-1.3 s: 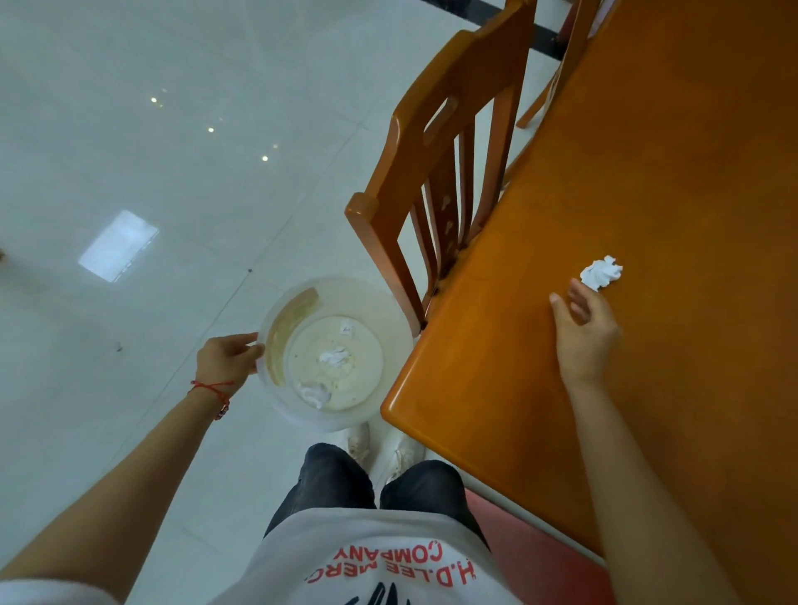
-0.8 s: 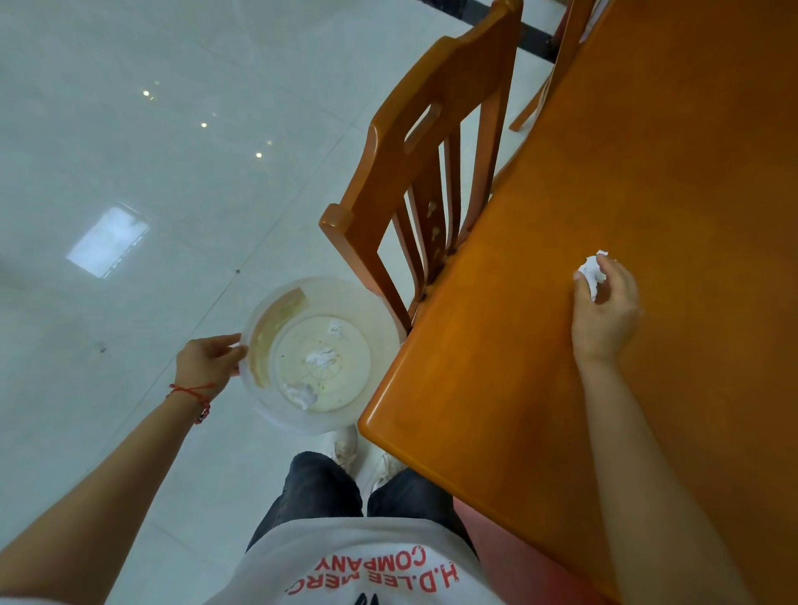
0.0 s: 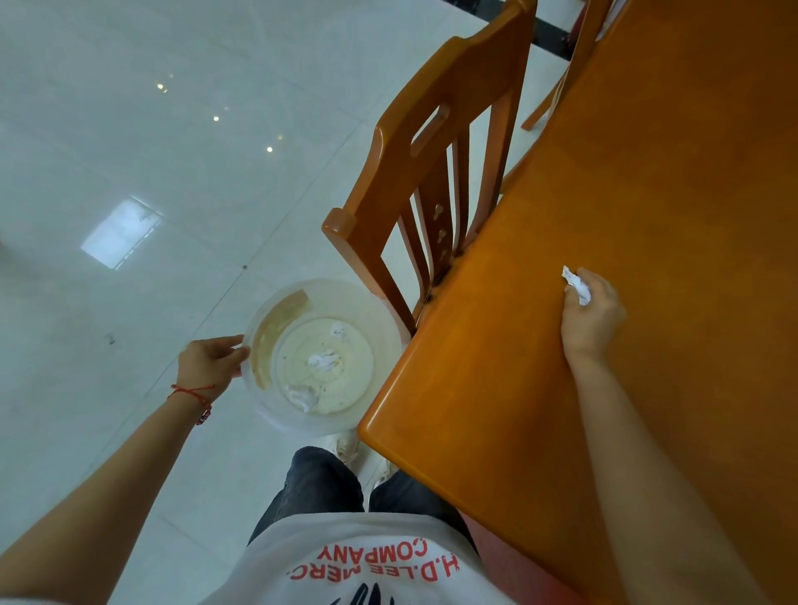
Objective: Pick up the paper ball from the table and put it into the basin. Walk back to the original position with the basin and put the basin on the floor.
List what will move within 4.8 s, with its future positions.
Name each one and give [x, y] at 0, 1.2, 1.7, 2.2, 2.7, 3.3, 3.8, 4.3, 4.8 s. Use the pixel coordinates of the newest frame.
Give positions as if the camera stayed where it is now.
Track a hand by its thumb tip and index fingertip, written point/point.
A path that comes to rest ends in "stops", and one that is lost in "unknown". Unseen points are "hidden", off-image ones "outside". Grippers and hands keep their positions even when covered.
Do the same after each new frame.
crumpled white paper ball: [576, 286] [388, 284] stops
translucent plastic basin: [322, 357] [287, 394] [235, 441] [150, 463] [80, 438] [112, 297] [128, 195] [198, 120] [276, 46]
left hand: [247, 347]/[246, 336] [206, 396]/[206, 383] [142, 466]/[144, 449] [60, 482]/[71, 463] outside/[6, 436] [35, 306]/[42, 296] [61, 183]/[69, 177] [146, 93]/[155, 91] [232, 20]/[241, 20]
right hand: [569, 288]/[581, 269] [330, 374]/[349, 332] [300, 412]/[316, 370] [218, 436]/[227, 412] [149, 411]/[151, 392] [177, 277]/[182, 260] [191, 193]/[203, 181] [253, 129]/[267, 125] [325, 57]/[334, 55]

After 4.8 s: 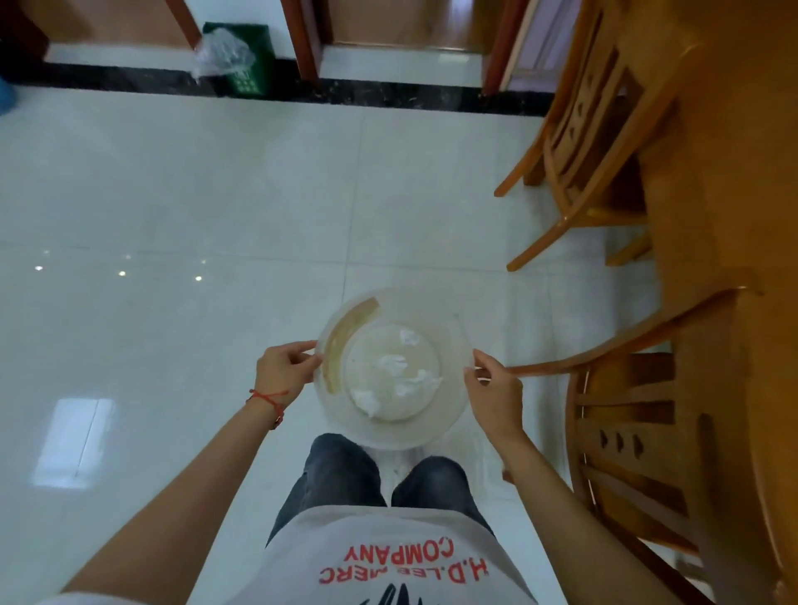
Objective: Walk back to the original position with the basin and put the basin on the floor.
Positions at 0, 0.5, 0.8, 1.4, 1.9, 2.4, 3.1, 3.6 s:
translucent plastic basin: [393, 368] [394, 260] [424, 236] [496, 219] [515, 220] [505, 264] [487, 300] [487, 302]
left hand: [320, 357]/[320, 344] [339, 228]/[343, 223] [376, 198]/[378, 196] [469, 173]/[470, 172] [510, 175]/[514, 176] [499, 227]/[503, 227] [484, 270]/[487, 269] [482, 273]/[487, 271]
right hand: [469, 364]/[467, 348] [458, 280]/[463, 269] [481, 261]/[486, 254] [536, 258]/[541, 256] [529, 267]/[537, 264] [517, 305]/[524, 303] [495, 334]/[497, 332] [494, 334]/[499, 334]

